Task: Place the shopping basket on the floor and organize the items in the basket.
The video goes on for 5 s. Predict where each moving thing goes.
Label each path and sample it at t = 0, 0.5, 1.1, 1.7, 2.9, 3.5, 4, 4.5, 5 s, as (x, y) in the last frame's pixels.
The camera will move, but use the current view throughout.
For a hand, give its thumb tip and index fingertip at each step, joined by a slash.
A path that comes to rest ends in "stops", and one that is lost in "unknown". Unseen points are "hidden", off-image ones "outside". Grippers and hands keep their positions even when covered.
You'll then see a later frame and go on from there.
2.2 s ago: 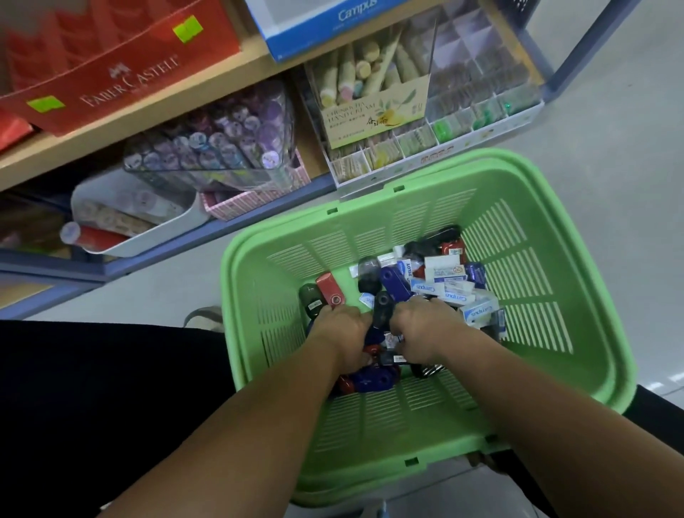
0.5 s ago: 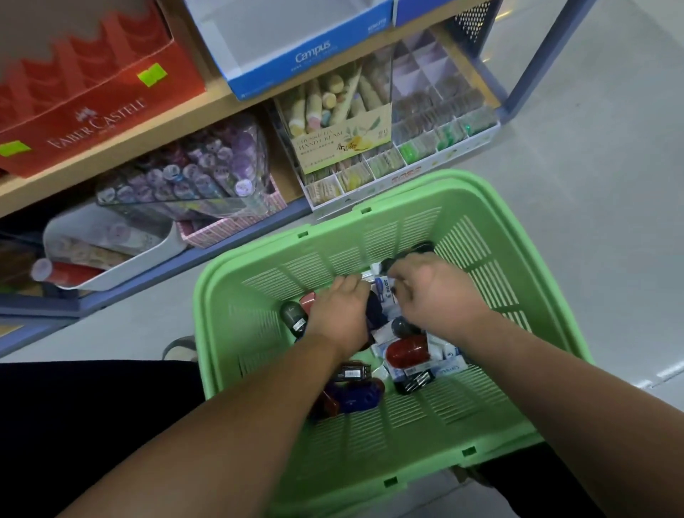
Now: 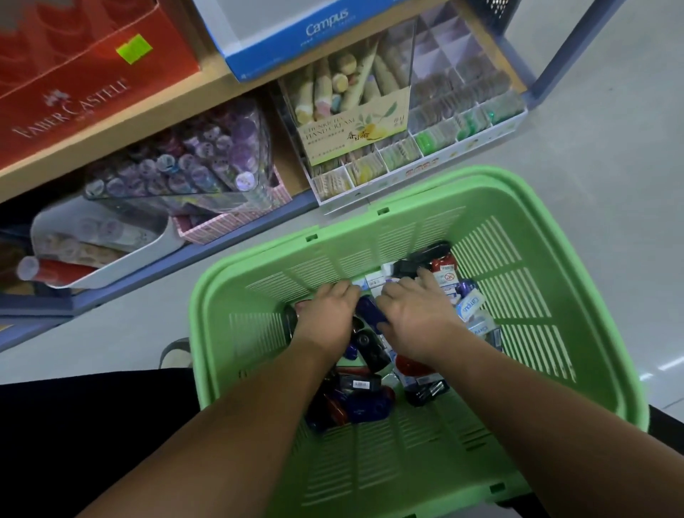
translucent red oval sharpener: (413, 365) (413, 365) (413, 365) (413, 365) (413, 365) (410, 365) (409, 365) (379, 333) (372, 308)
dark blue sharpener: (370, 312) (362, 312) hidden hidden (353, 322) stops
left hand: (340, 313)/(355, 291) (339, 310)/(334, 307) (397, 316)/(391, 317) (382, 296)/(367, 271) (309, 319)/(311, 307) (312, 325)/(322, 316) (401, 405)/(386, 383) (328, 330)/(348, 323) (376, 368)/(379, 380)
right hand: (380, 324)/(381, 303) (377, 333)/(377, 312) (427, 266)/(413, 265) (437, 301)/(426, 262) (411, 274)/(411, 259) (329, 385)/(322, 365) (415, 365)/(412, 352) (378, 346)/(387, 331) (411, 316)/(411, 312)

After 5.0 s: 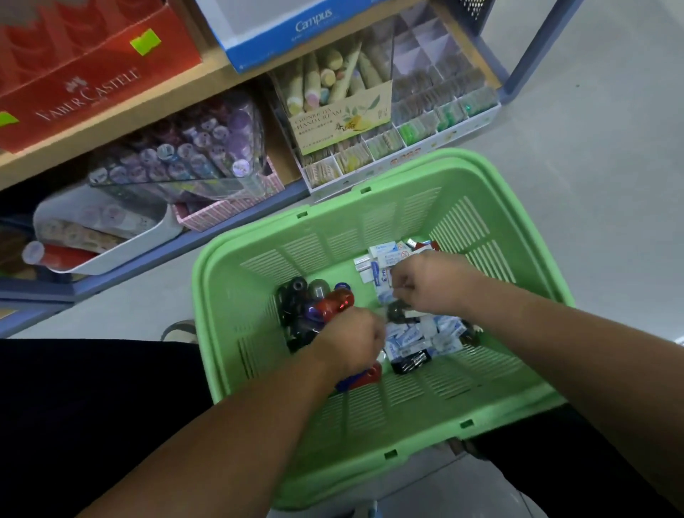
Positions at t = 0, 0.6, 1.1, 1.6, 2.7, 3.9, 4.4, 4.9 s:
smoky grey oval sharpener: (400, 312) (400, 312) (400, 312) (400, 312) (400, 312) (400, 312) (387, 321) (405, 291)
flat red sleeve eraser: (403, 272) (403, 272) (403, 272) hidden (408, 271) (287, 337) (282, 314) (282, 314)
left hand: (365, 341)/(368, 351) (373, 364)/(380, 349) (372, 364)/(369, 352) (379, 302)/(374, 313) (418, 289)/(410, 271) (296, 305)/(302, 295) (354, 354)/(367, 357) (374, 358)/(373, 356)
right hand: (396, 290)/(396, 287) (424, 295)/(415, 274) (428, 285)/(419, 271) (448, 257)/(422, 232) (433, 299)/(428, 250) (307, 342)/(312, 328) (391, 323)/(376, 319) (397, 298)/(400, 289)

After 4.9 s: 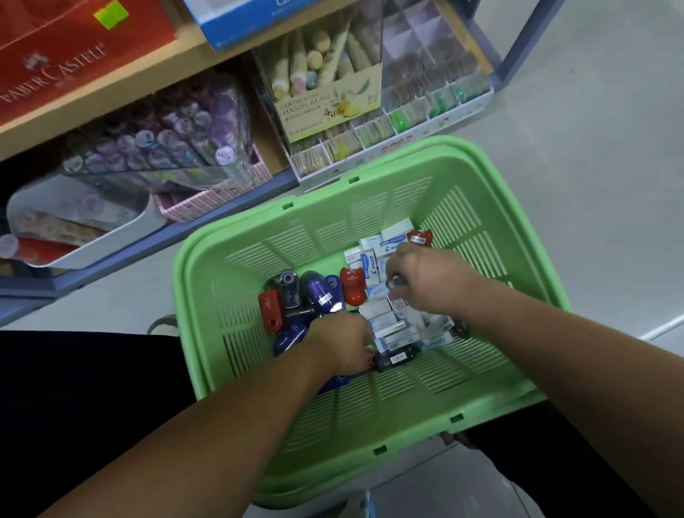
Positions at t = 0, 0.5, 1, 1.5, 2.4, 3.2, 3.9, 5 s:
translucent red oval sharpener: (354, 285) (354, 285) (356, 285) (358, 285) hidden (294, 286) stops
smoky grey oval sharpener: (397, 282) (410, 260) (409, 262) (418, 252) stops
black sharpener with barcode label: (397, 358) (406, 353) (421, 311) (437, 267) stops
left hand: (365, 349)/(364, 347) (415, 362)/(391, 357) (416, 292)/(409, 289) (365, 302)/(362, 270) (361, 277)/(362, 249) (377, 336)/(369, 337) (388, 345)/(377, 333) (379, 328)/(364, 288)
right hand: (388, 289)/(391, 280) (408, 270)/(407, 264) (422, 251)/(412, 239) (402, 329)/(390, 300) (423, 260)/(413, 239) (389, 304)/(384, 289) (403, 274)/(403, 263) (384, 329)/(376, 306)

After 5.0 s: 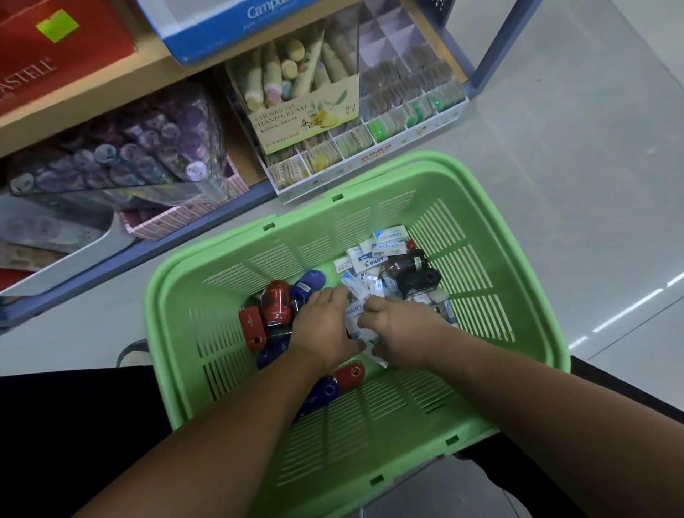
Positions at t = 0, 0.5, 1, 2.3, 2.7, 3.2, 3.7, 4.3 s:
smoky grey oval sharpener: (404, 266) (404, 266) hidden (393, 264) hidden hidden hidden (427, 270)
black sharpener with barcode label: (419, 281) (419, 281) (419, 281) (419, 281) (419, 281) (419, 281) (433, 281) (390, 307)
left hand: (365, 342)/(349, 301) (364, 342)/(353, 304) (359, 324)/(352, 314) (374, 268)/(369, 266) (348, 293)/(358, 281) (381, 314)/(377, 312) (422, 308)/(425, 274) (397, 313)/(388, 301)
right hand: (371, 344)/(362, 320) (366, 317)/(364, 295) (396, 264)/(394, 253) (409, 254)/(398, 242) (399, 295)/(404, 297) (399, 316)/(404, 311) (483, 257)/(479, 203) (473, 260)/(464, 256)

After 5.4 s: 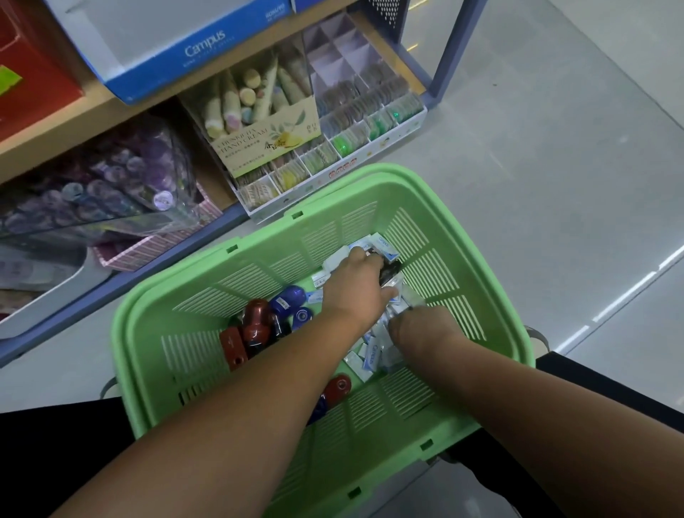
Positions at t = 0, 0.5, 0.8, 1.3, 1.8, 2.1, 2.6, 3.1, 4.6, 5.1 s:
smoky grey oval sharpener: (389, 271) (336, 283) (305, 326) hidden hidden hidden hidden hidden hidden hidden
translucent red sharpener: hidden (371, 261) (371, 261) (372, 283) (374, 301) (371, 271) (412, 289) (404, 275) (255, 313) (255, 313)
left hand: (394, 288)/(378, 268) (356, 285)/(345, 267) (320, 329)/(313, 314) (312, 326)/(303, 318) (355, 359)/(345, 329) (353, 336)/(350, 323) (416, 350)/(420, 331) (416, 327)/(419, 312) (360, 362)/(349, 347) (363, 347)/(340, 335)
right hand: (406, 341)/(401, 324) (421, 323)/(406, 323) (426, 326)/(408, 316) (384, 274)/(363, 243) (388, 281)/(371, 264) (401, 266)/(401, 264) (434, 304)/(438, 272) (418, 278)/(433, 263) (389, 317)/(383, 310) (380, 299)/(374, 293)

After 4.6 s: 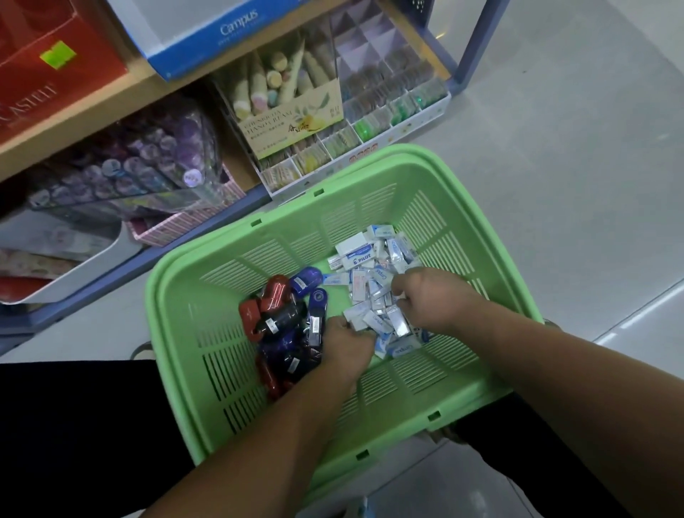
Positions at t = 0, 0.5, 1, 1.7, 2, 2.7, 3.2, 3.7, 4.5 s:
green plastic shopping basket: (344, 323) (344, 323) (335, 320) (340, 315) (346, 321) (346, 321) (346, 321) (346, 321) (298, 321)
left hand: (372, 342)/(362, 328) (376, 329)/(354, 316) (369, 311)/(366, 307) (413, 306)/(403, 297) (403, 309)/(417, 278) (339, 283)/(333, 282) (322, 313)/(319, 297) (269, 300)/(297, 290) (208, 326)/(208, 315)
right hand: (402, 299)/(397, 293) (395, 281)/(389, 275) (420, 246)/(422, 249) (427, 237)/(436, 245) (420, 271)/(416, 262) (393, 289)/(387, 257) (345, 304)/(330, 282) (318, 287)/(316, 277) (335, 279)/(326, 243)

